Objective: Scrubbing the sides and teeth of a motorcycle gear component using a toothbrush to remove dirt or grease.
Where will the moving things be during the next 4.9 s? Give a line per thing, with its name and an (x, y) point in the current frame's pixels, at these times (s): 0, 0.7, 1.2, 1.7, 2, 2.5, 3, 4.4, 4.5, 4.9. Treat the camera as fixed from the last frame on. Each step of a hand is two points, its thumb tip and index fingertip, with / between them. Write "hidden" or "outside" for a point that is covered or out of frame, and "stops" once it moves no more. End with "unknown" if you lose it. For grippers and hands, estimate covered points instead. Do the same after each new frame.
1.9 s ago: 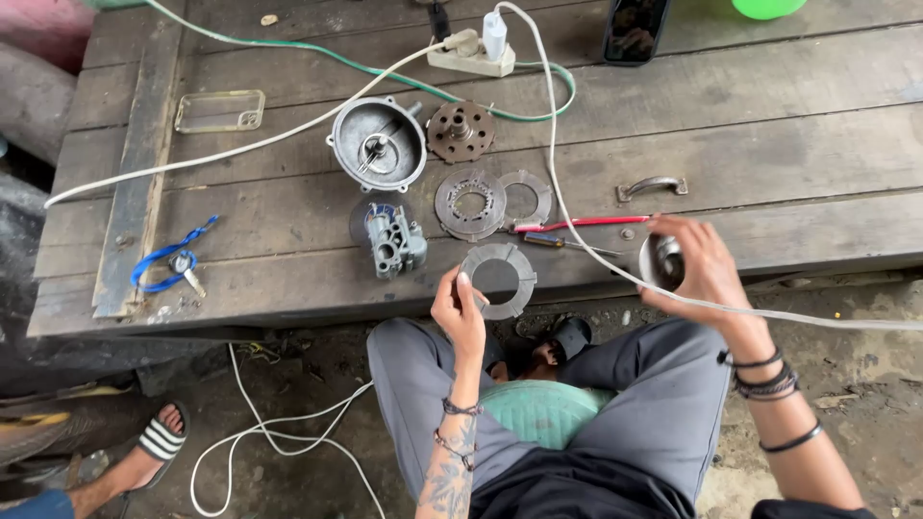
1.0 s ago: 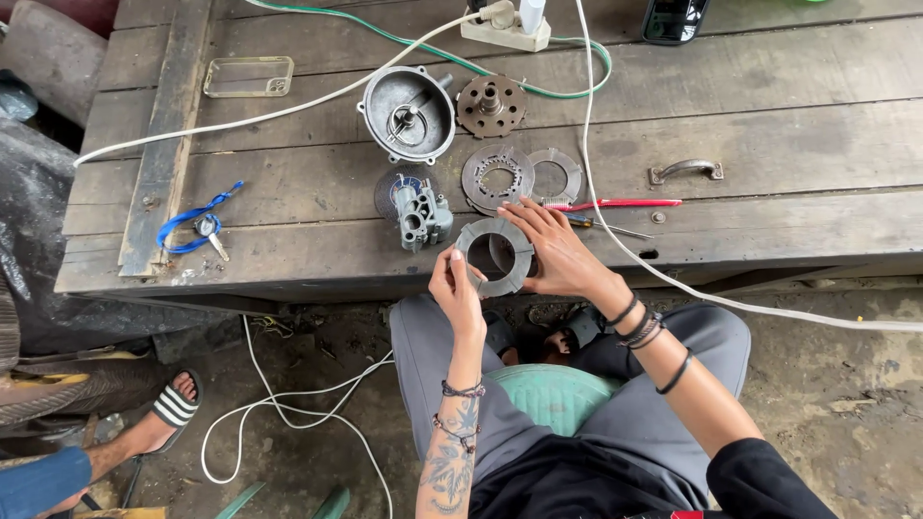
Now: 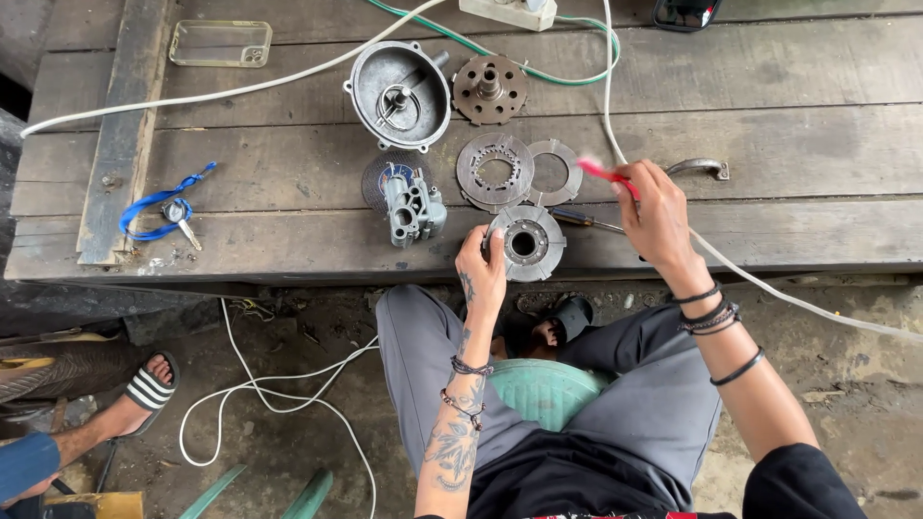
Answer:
metal gear with disc flange: (525, 244) (533, 272) (539, 279) (550, 278) (550, 277) (547, 251) (529, 219) (581, 255) (597, 299) (659, 377)
grey notched clutch plate ring: (525, 244) (537, 272) (542, 277) (550, 278) (548, 275) (548, 249) (490, 278) (466, 272) (491, 237) (522, 205)
pink-red toothbrush: (623, 182) (586, 293) (578, 301) (590, 308) (592, 305) (601, 283) (608, 355) (588, 335) (601, 378) (647, 463)
left hand: (498, 230)/(499, 235) (504, 258)/(512, 264) (510, 269)/(514, 265) (526, 259)/(533, 242) (525, 256)/(538, 242) (519, 233)/(521, 218) (460, 285)/(458, 255) (437, 267)/(444, 241) (470, 223)/(482, 201) (513, 173)/(529, 165)
right hand: (614, 181)/(613, 178) (594, 311)/(582, 272) (589, 306)/(575, 317) (594, 315)/(577, 325) (594, 311)/(582, 318) (605, 287)/(591, 306) (613, 361)/(593, 356) (604, 235)/(553, 224) (669, 287)/(558, 256) (786, 359)/(621, 323)

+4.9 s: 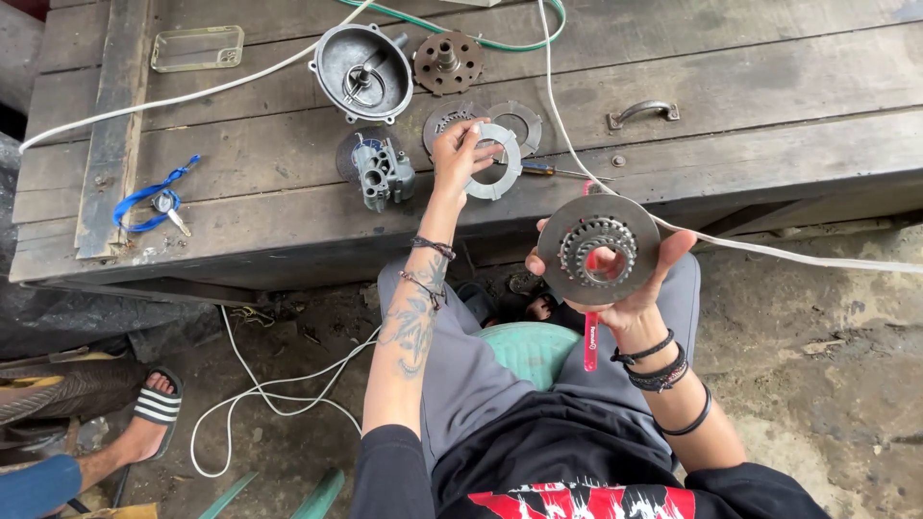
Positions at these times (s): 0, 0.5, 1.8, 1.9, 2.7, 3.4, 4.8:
metal gear with disc flange: (598, 251) (631, 267) (652, 313) (651, 306) (646, 321) (558, 394) (574, 384)
grey notched clutch plate ring: (489, 161) (482, 170) (476, 191) stops
pink-red toothbrush: (591, 323) (614, 342) (632, 378) (632, 376) (630, 399) (581, 461) (749, 367)
left hand: (474, 126)/(489, 119) (474, 134)/(487, 130) (496, 488)/(491, 465) (493, 468)/(486, 466) (623, 479)/(614, 466) (471, 366)/(559, 322) (508, 388)/(561, 317)
right hand: (709, 216)/(556, 201) (742, 254)/(589, 219) (760, 325)/(652, 244) (757, 320)/(647, 243) (755, 337)/(645, 255) (664, 406)/(562, 335) (762, 383)/(753, 360)

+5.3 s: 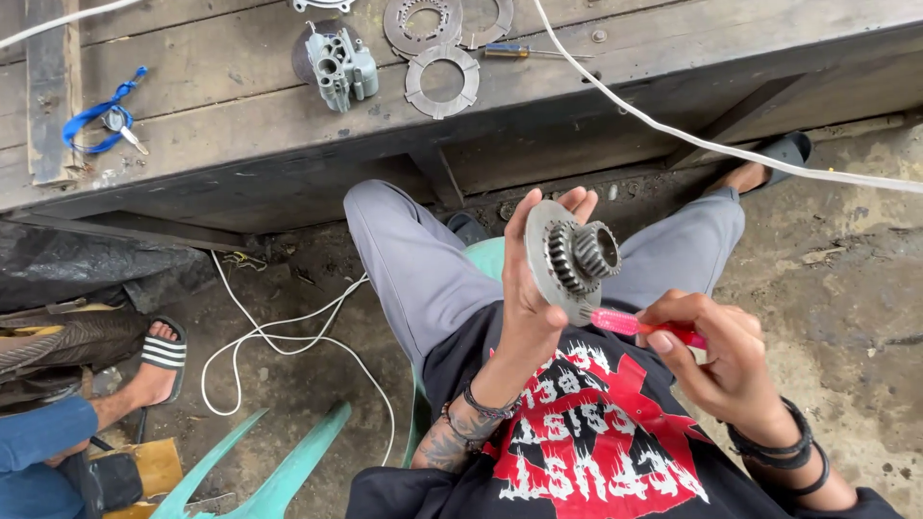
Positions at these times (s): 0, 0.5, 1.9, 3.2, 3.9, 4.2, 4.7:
metal gear with disc flange: (568, 259) (514, 183) (516, 240) (572, 215) (572, 243) stops
pink-red toothbrush: (656, 330) (614, 237) (575, 289) (668, 131) (664, 147) (677, 116) (649, 138)
left hand: (560, 321)/(540, 195) (553, 254)/(471, 120) (526, 346)/(480, 162) (563, 246)/(576, 165) (572, 279)/(587, 196) (560, 272)/(583, 189) (560, 285)/(588, 189)
right hand: (654, 330)/(648, 325) (615, 237)/(610, 240) (569, 288)/(571, 286) (595, 225)/(640, 164) (614, 246)/(636, 182) (625, 194)/(657, 140) (607, 204)/(630, 163)

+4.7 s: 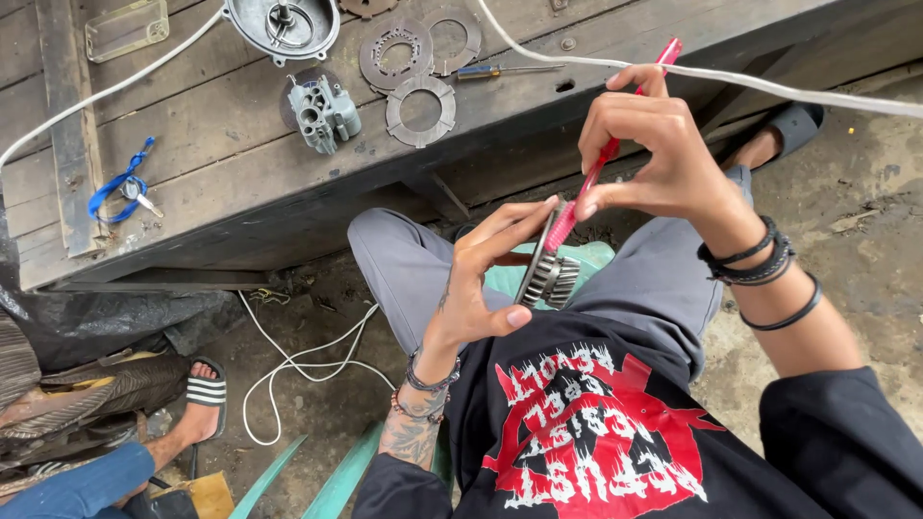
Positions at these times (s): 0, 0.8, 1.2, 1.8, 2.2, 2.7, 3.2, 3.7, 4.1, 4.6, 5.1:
metal gear with disc flange: (545, 267) (510, 234) (513, 214) (497, 189) (471, 175) (502, 182) (506, 204) (490, 239) (494, 247) (537, 264) (529, 233)
pink-red toothbrush: (609, 150) (587, 163) (578, 188) (555, 199) (548, 229) (546, 248) (571, 237) (583, 253) (610, 260) (606, 227) (586, 210)
left hand: (530, 309)/(554, 208) (469, 274)/(524, 168) (465, 246)/(539, 178) (442, 200)/(504, 117) (423, 184)/(458, 112) (461, 189)/(486, 125) (464, 214)/(481, 139) (503, 299)/(435, 185) (526, 325)/(453, 204) (494, 298)/(560, 200) (488, 257)/(544, 173)
right hand: (575, 220)/(595, 175) (598, 160)/(579, 176) (578, 189)/(568, 201) (561, 206)/(552, 230) (550, 234)/(543, 239) (543, 247)/(545, 247) (570, 241)/(563, 240) (569, 271)/(561, 267) (614, 262)/(601, 266) (592, 238)/(581, 234) (583, 212)/(583, 223)

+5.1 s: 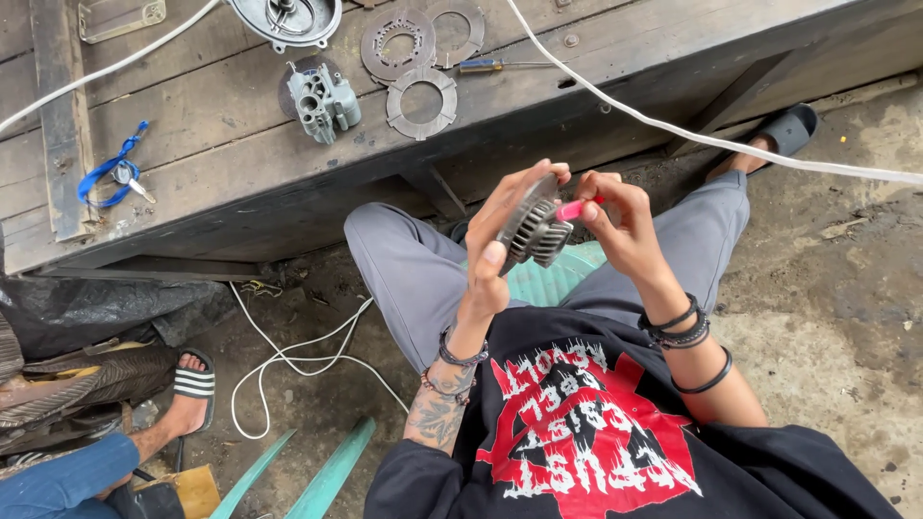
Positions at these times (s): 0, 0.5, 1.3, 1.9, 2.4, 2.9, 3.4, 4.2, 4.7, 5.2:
metal gear with disc flange: (532, 226) (534, 189) (530, 197) (512, 186) (479, 182) (480, 187) (485, 189) (482, 203) (480, 212) (482, 220)
pink-red toothbrush: (587, 206) (574, 176) (570, 173) (560, 182) (533, 228) (563, 212) (572, 202) (569, 231) (570, 233) (548, 249)
left hand: (491, 249)/(548, 166) (501, 212)/(548, 131) (488, 221)/(541, 143) (474, 209)/(492, 124) (471, 203)/(448, 131) (449, 202)/(455, 134) (448, 194)/(463, 138) (435, 208)/(460, 143) (422, 223)/(466, 146) (422, 242)/(467, 158)
right hand: (585, 208)/(583, 219) (575, 169)/(565, 194) (573, 165)/(564, 193) (567, 178)/(564, 228) (538, 221)/(543, 269) (548, 207)/(557, 224) (550, 202)/(558, 215) (557, 222)/(560, 237) (563, 226)/(562, 236) (557, 256)/(551, 254)

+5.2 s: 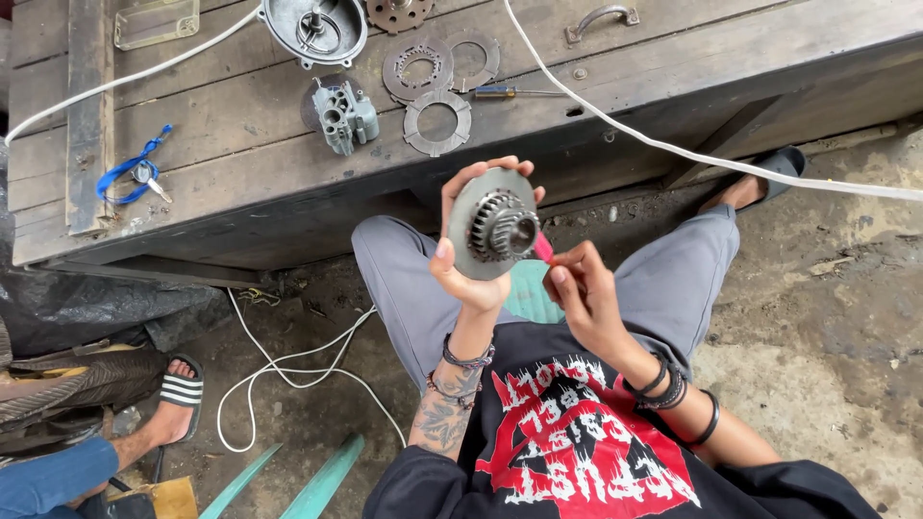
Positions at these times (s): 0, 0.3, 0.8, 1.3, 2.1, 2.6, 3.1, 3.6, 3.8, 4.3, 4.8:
metal gear with disc flange: (495, 225) (509, 235) (541, 233) (542, 245) (547, 266) (539, 266) (510, 243) (506, 233) (495, 234) (493, 236) (506, 247)
pink-red toothbrush: (552, 261) (566, 226) (628, 196) (684, 157) (622, 214) (609, 221) (577, 247) (553, 268) (552, 270) (594, 244) (606, 250)
left hand: (438, 242)/(483, 167) (458, 249)/(516, 174) (527, 228)/(555, 183) (525, 233)/(562, 197) (523, 275)/(571, 210) (514, 267)/(567, 206) (459, 237)/(509, 179) (471, 242)/(489, 178) (464, 250)/(474, 182) (480, 256)/(478, 182) (518, 287)/(514, 197)
right hand: (560, 268)/(555, 266) (573, 228)/(565, 226) (572, 224)/(576, 228) (615, 174)/(616, 186) (598, 233)/(595, 234) (592, 239)/(587, 235) (580, 246)/(577, 256) (535, 268)/(542, 266) (536, 273)/(545, 270) (586, 245)/(591, 244) (571, 257)/(576, 252)

